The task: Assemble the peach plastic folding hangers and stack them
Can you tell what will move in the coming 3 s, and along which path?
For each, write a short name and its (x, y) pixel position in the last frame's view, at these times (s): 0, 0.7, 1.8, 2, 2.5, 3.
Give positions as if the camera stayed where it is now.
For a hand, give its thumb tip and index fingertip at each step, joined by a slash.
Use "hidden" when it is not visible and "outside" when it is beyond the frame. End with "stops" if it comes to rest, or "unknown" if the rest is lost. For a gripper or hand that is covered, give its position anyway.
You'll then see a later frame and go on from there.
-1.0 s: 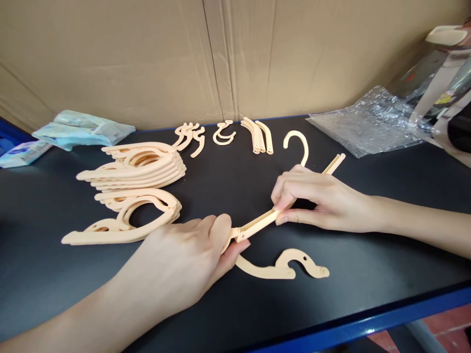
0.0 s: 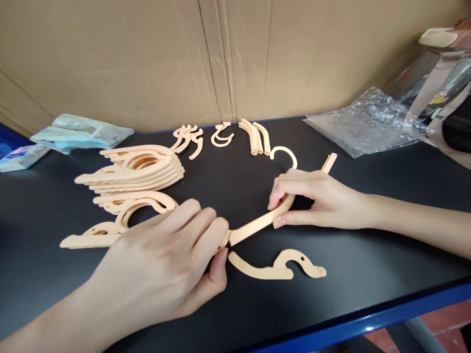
peach notched hanger end piece: (224, 240) (233, 198) (252, 219) (251, 230) hidden hidden
left hand: (217, 241)/(207, 249) (204, 223)/(226, 223) (231, 247)/(244, 235) (228, 249)/(248, 248) (242, 239)/(247, 226) (231, 220)/(243, 213)
right hand: (274, 227)/(279, 216) (280, 231)/(281, 206) (280, 238)/(258, 188) (279, 237)/(272, 201) (279, 238)/(290, 213) (276, 234)/(280, 210)

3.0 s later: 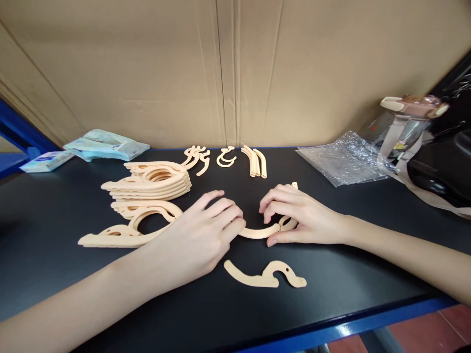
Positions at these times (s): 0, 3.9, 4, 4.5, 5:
peach folding hanger body with hook: (277, 227) (234, 220) (248, 221) (247, 219) (228, 223)
peach notched hanger end piece: (267, 277) (267, 277) (267, 277) (267, 277) (308, 238)
left hand: (230, 231)/(240, 226) (238, 200)/(253, 185) (247, 213)/(260, 198) (248, 226)/(258, 219) (230, 205)/(237, 212)
right hand: (267, 246)/(272, 226) (348, 270)/(308, 248) (299, 282)/(292, 262) (292, 293)/(294, 261) (292, 228)/(287, 241)

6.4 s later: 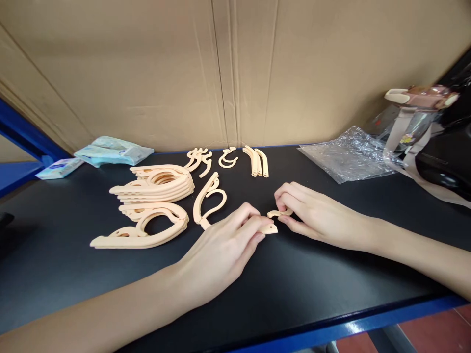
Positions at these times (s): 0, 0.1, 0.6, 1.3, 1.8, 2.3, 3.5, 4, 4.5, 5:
peach folding hanger body with hook: (205, 222) (202, 222) (202, 218) (204, 219) (202, 217) (204, 211) (208, 212) (210, 213) stops
peach notched hanger end piece: (283, 213) (283, 213) (285, 213) (282, 221) (282, 224) (285, 208) (283, 223) (284, 227) (287, 230) (287, 231)
left hand: (260, 233)/(272, 231) (259, 235)/(269, 233) (262, 233)/(271, 230) (264, 238)/(275, 235) (263, 234)/(271, 220) (264, 231)/(268, 227) (267, 230)/(250, 242) (268, 230)/(250, 243) stops
right hand: (279, 216)/(284, 220) (279, 215)/(287, 221) (283, 215)/(287, 219) (284, 223)/(299, 239) (284, 230)/(296, 243) (287, 208)/(303, 222) (284, 228)/(292, 237) (287, 230)/(295, 237) (287, 236)/(295, 237) (286, 235)/(296, 238)

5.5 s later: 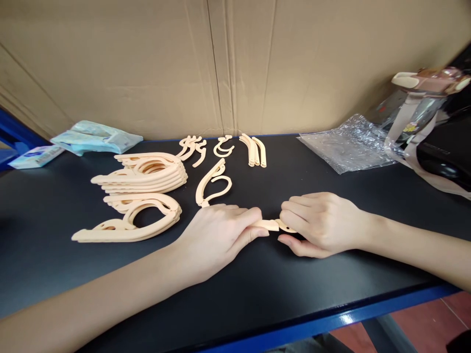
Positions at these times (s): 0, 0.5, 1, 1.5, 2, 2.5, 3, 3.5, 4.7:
peach folding hanger body with hook: (205, 203) (206, 207) (213, 205) (229, 206) (236, 210) (235, 211) (238, 225) (250, 217) (264, 221)
peach notched hanger end piece: (288, 227) (294, 214) (280, 214) (270, 224) (282, 239) (281, 239) hidden hidden hidden
left hand: (265, 226)/(249, 236) (257, 229)/(259, 229) (252, 240)/(265, 242) (264, 261)/(285, 248) (262, 264)/(281, 252) (226, 192)/(239, 176) (229, 189)/(239, 174) (228, 202)/(251, 185) (268, 251)/(258, 188)
right hand: (282, 232)/(293, 229) (282, 226)/(282, 212) (281, 224)/(283, 202) (281, 230)/(276, 229) (281, 251)/(274, 247) (285, 260)/(260, 242) (284, 220)/(260, 217) (277, 205)/(266, 191) (278, 245)/(262, 203)

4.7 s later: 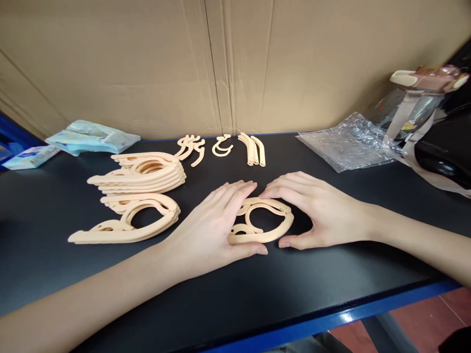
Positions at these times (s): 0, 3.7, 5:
peach folding hanger body with hook: (263, 221) hidden (125, 220)
peach notched hanger end piece: (199, 151) (199, 151) (233, 183)
right hand: (277, 245)/(261, 202) (275, 224)/(267, 213) (275, 223)/(266, 212)

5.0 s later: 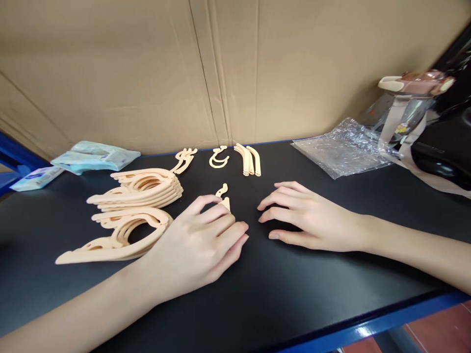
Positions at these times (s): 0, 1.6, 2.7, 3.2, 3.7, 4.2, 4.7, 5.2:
peach notched hanger end piece: (224, 201) (211, 222) (229, 224) (229, 225) (235, 232) (243, 254) stops
peach notched hanger end piece: (188, 160) (183, 168) (220, 202) (209, 204) (198, 205) (207, 212) stops
peach hanger hook: (218, 164) hidden (213, 164) (218, 186) (228, 202) (239, 213) stops
left hand: (244, 232)/(245, 229) (220, 244)/(224, 243) (230, 244)/(230, 222) (232, 239)/(229, 204) (235, 246)/(232, 217) (240, 251)/(246, 230) stops
right hand: (271, 236)/(262, 224) (182, 162)/(183, 164) (226, 179)/(213, 170) (221, 174)/(214, 184) (257, 159)/(248, 156) (258, 171)/(249, 169) (259, 169)/(252, 170) (265, 166)/(264, 166)

